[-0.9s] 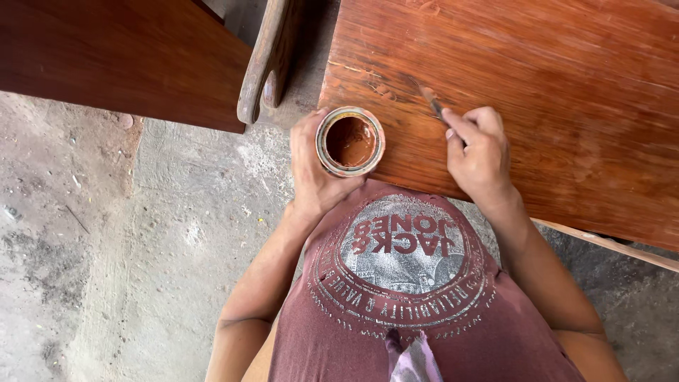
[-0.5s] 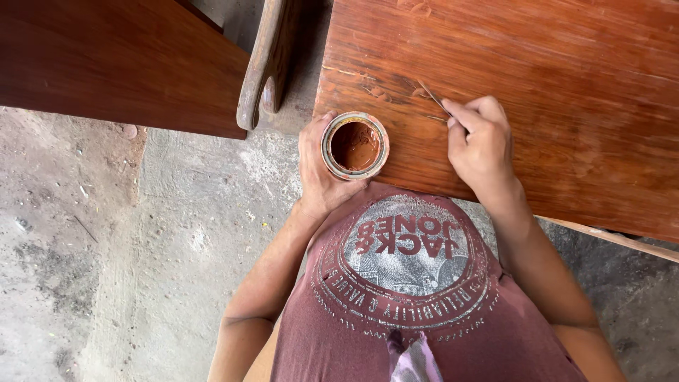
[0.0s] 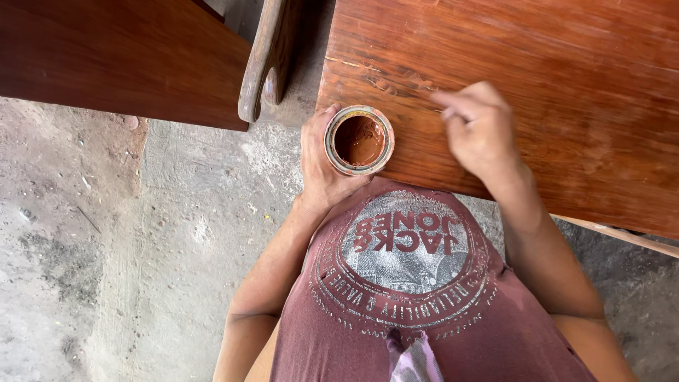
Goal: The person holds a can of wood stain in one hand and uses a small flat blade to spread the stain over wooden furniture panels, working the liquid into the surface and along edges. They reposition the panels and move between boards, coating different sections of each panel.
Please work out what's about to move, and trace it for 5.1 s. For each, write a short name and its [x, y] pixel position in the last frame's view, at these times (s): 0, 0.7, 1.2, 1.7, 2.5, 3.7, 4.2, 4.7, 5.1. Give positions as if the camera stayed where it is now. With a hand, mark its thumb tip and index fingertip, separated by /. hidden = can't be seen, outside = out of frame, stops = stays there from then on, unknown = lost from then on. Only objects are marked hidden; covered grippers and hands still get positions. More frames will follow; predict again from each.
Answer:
open can of wood stain: [359, 140] [356, 142] [361, 141] [352, 150] [266, 147] [490, 138] [473, 134] [484, 133] [480, 133]
small flat blade: [429, 93] [440, 135] [466, 130] [472, 143] [458, 160] outside [652, 172] [643, 167] [650, 170]
left hand: [380, 164]/[332, 108] [377, 166]/[332, 112] [379, 166]/[335, 111] [367, 170]/[329, 120] [308, 167]/[236, 125] [510, 169]/[474, 116] [490, 163]/[463, 116] [500, 163]/[472, 114] [499, 162]/[468, 113]
right hand: [451, 114]/[435, 100] [466, 149]/[458, 133] [478, 157]/[478, 138] [479, 172]/[477, 154] [478, 183]/[475, 167] outside [660, 191]/[667, 177] [654, 187]/[662, 171] [650, 197]/[653, 184]

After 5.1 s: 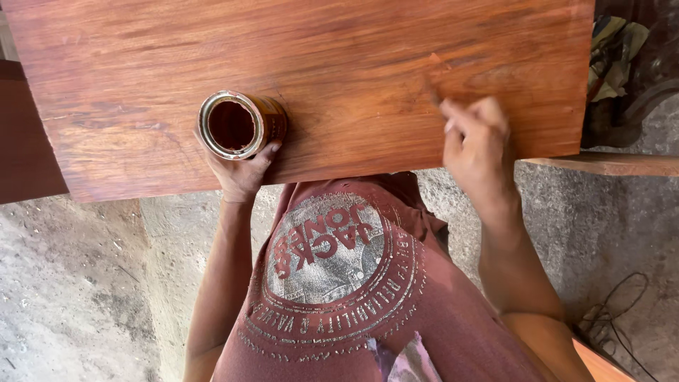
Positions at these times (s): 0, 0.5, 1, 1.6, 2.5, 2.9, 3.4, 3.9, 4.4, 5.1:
open can of wood stain: [238, 124] [227, 129] [215, 127] [246, 113] [279, 61] [282, 63] [286, 62] [285, 61] [287, 59] [289, 97]
small flat blade: [434, 93] [427, 122] [498, 135] [456, 76] outside outside outside outside outside [406, 39]
left hand: [279, 143]/[216, 110] [266, 149]/[203, 117] [255, 148]/[192, 116] [281, 137]/[221, 104] [321, 86]/[266, 46] [324, 89]/[272, 52] [327, 89]/[271, 50] [326, 87]/[269, 50] [326, 88]/[275, 48] [319, 126]/[262, 78]
right hand: [450, 123]/[446, 107] [450, 155]/[443, 135] [512, 164]/[513, 145] [472, 103]/[466, 82] outside outside outside outside outside [430, 61]/[417, 42]

